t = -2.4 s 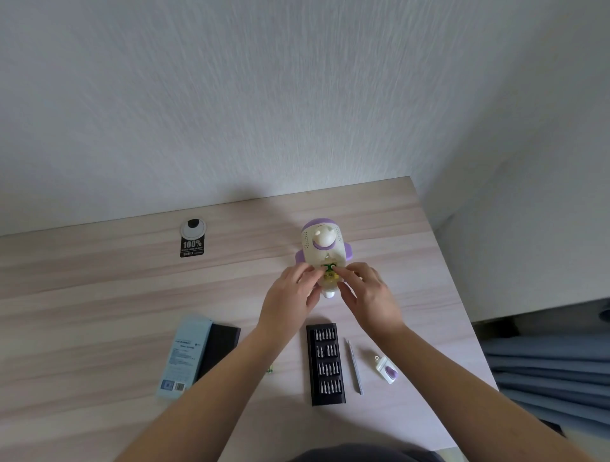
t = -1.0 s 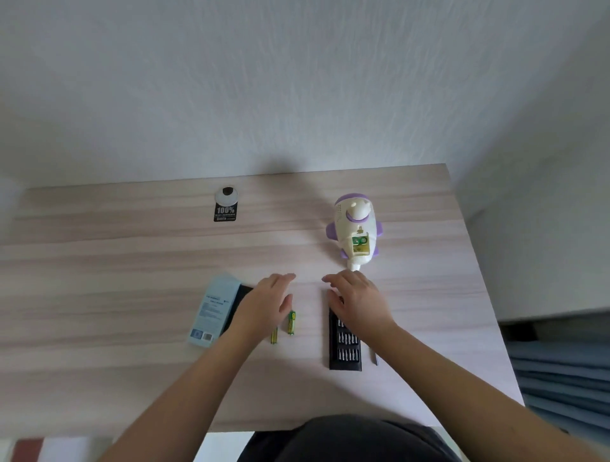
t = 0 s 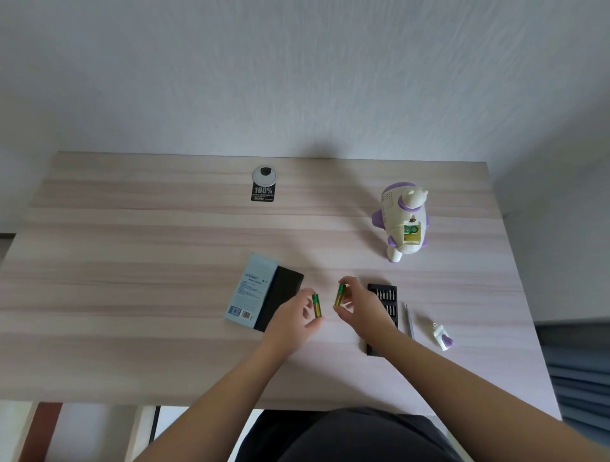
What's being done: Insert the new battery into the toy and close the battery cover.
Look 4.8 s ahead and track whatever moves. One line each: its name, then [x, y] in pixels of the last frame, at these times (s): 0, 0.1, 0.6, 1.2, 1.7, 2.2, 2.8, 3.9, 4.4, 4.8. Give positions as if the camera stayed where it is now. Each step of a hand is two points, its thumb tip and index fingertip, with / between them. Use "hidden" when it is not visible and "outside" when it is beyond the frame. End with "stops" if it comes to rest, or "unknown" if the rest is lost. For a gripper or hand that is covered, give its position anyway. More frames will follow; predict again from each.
green and gold battery: [316, 306] [317, 295] [374, 273] [413, 253] [417, 255] [399, 235] [409, 234] stops
green and gold battery: [339, 294] [347, 288] [404, 273] [446, 266] [449, 259] [451, 245] [429, 235] [415, 238] stops
left hand: [322, 316]/[316, 293] [326, 308]/[316, 285] [377, 285]/[377, 262] [420, 264]/[429, 261] [432, 258]/[438, 247] [406, 243]/[402, 229] [408, 238]/[410, 227] [405, 247]/[404, 232] [392, 256]/[400, 241] [405, 220]/[404, 200]
right hand: [336, 305]/[338, 283] [344, 301]/[346, 279] [396, 280]/[412, 257] [437, 279]/[453, 258] [441, 272]/[449, 256] [443, 249]/[445, 240] [430, 238]/[433, 232] [430, 245]/[425, 236] [427, 256]/[423, 239] [422, 229]/[428, 211]

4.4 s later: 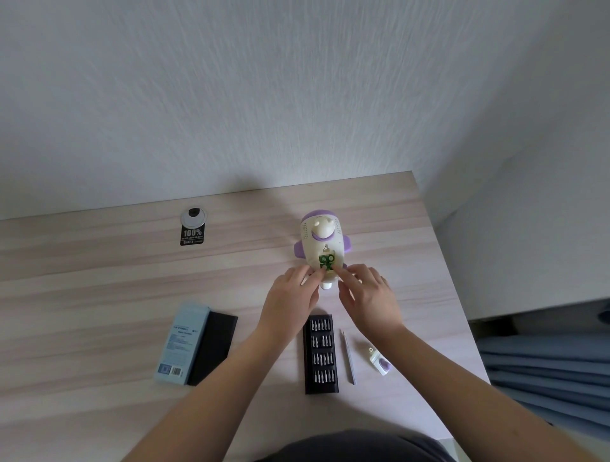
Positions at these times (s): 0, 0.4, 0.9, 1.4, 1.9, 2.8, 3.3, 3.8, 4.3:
white and purple toy: [323, 246] [324, 245] [321, 259] [321, 260] stops
green and gold battery: [324, 266] [323, 268] [332, 273] [334, 272] [341, 276] hidden hidden hidden hidden
green and gold battery: [331, 265] [329, 267] [336, 268] [338, 266] [345, 269] hidden hidden hidden hidden
white and purple battery cover: [380, 361] [380, 361] [380, 361] [380, 361] [380, 356] [350, 274] [342, 272] stops
left hand: [312, 288]/[319, 271] [312, 253]/[311, 232] [328, 281]/[320, 227] [320, 286]/[322, 245] [317, 292]/[322, 248] [322, 293]/[320, 249] [317, 291]/[322, 249] [319, 286]/[323, 248] [319, 286]/[323, 248]
right hand: [345, 283]/[339, 267] [336, 257]/[343, 237] [338, 255]/[327, 238] [360, 264]/[357, 251] [374, 361]/[377, 339] [347, 280]/[349, 264] [339, 278]/[340, 263] [339, 277]/[340, 261] [333, 268]/[338, 262]

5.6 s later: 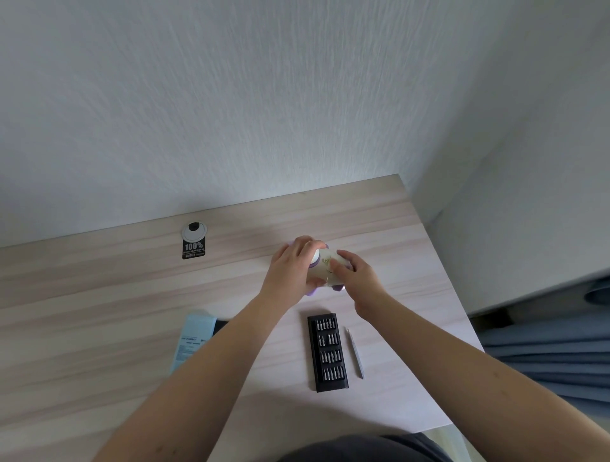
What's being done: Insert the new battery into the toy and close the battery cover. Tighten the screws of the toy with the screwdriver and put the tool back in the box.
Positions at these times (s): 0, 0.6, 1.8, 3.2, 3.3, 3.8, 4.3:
silver screwdriver: [356, 353] [356, 353] [356, 353] hidden hidden [349, 341] [354, 347]
left hand: [319, 286]/[323, 249] [320, 285]/[322, 249] [320, 286]/[322, 249] [314, 285]/[310, 237] [313, 286]/[310, 238] [313, 286]/[307, 236] [309, 285]/[295, 246]
right hand: [332, 262]/[336, 254] [325, 256]/[331, 251] [331, 262]/[332, 255] [343, 342]/[337, 332] [341, 344]/[336, 331] [342, 362]/[335, 355] [356, 350]/[365, 347]

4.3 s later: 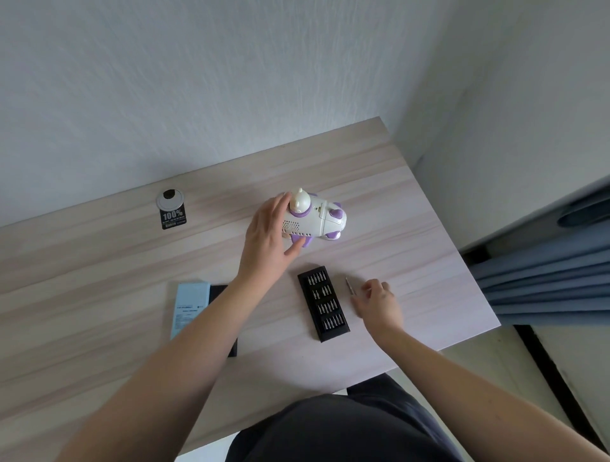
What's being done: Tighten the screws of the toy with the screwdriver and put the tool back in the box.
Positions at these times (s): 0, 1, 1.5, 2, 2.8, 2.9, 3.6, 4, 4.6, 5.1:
silver screwdriver: [354, 291] [356, 284] [359, 286] [355, 276] [363, 247] [366, 247] [379, 252] [379, 256] [380, 250] [376, 247]
left hand: [303, 234]/[284, 195] [342, 278]/[343, 273] [341, 276]/[347, 274] [322, 261]/[327, 269] [325, 242]/[323, 237] [329, 235]/[323, 235] [330, 236]/[337, 230] [328, 240]/[333, 238] [333, 244]/[327, 243] [330, 240]/[328, 242]
right hand: [355, 294]/[363, 291] [357, 286]/[356, 289] [357, 286]/[356, 290] [357, 279]/[355, 283] [366, 253]/[362, 253] [368, 253]/[364, 251] [381, 253]/[370, 247] [380, 256]/[370, 249] [383, 248]/[374, 247] [377, 248]/[370, 245]

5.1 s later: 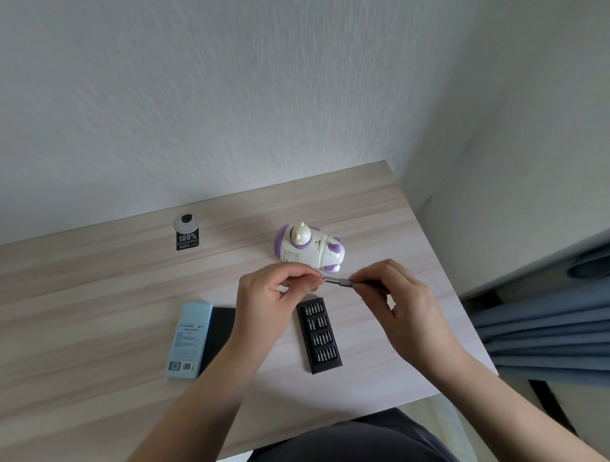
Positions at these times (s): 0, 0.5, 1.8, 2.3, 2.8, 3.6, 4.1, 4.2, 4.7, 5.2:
silver screwdriver: [351, 283] [357, 280] [350, 240] [339, 236] [336, 238] [322, 234] [322, 233] [318, 234] [318, 236] [325, 233]
left hand: [316, 273]/[316, 275] [321, 268]/[322, 269] [319, 254]/[296, 220] [320, 251]/[301, 227] [320, 251]/[302, 226] [319, 250]/[302, 224] stops
right hand: [360, 284]/[353, 281] [348, 277]/[350, 277] [346, 244]/[346, 241] [338, 241]/[335, 237] [337, 241]/[334, 240] [326, 226]/[330, 233] [324, 238]/[330, 231] [321, 239]/[336, 229] [318, 236]/[331, 229] [325, 235]/[324, 224]

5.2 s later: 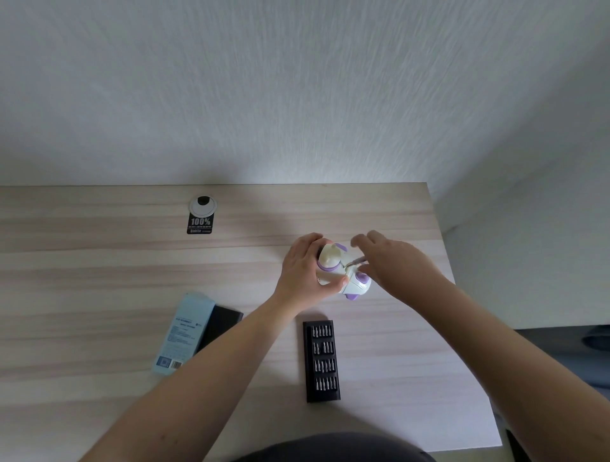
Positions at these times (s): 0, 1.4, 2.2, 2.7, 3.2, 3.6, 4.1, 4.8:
silver screwdriver: [358, 261] [349, 265] [353, 266] [383, 282] [384, 302] [348, 312] [320, 324] [306, 359]
left hand: [346, 277]/[336, 242] [344, 278]/[338, 244] [345, 280]/[341, 249] [337, 279]/[334, 246] [310, 267]/[291, 233] [336, 315]/[339, 313] [318, 319]/[325, 321] [311, 347]/[315, 338]
right hand: [358, 264]/[359, 250] [354, 272]/[364, 262] [359, 258]/[374, 272] [389, 285]/[379, 278] [391, 309]/[387, 304] [360, 319]/[351, 321] [345, 310]/[337, 310] [315, 333]/[314, 340]

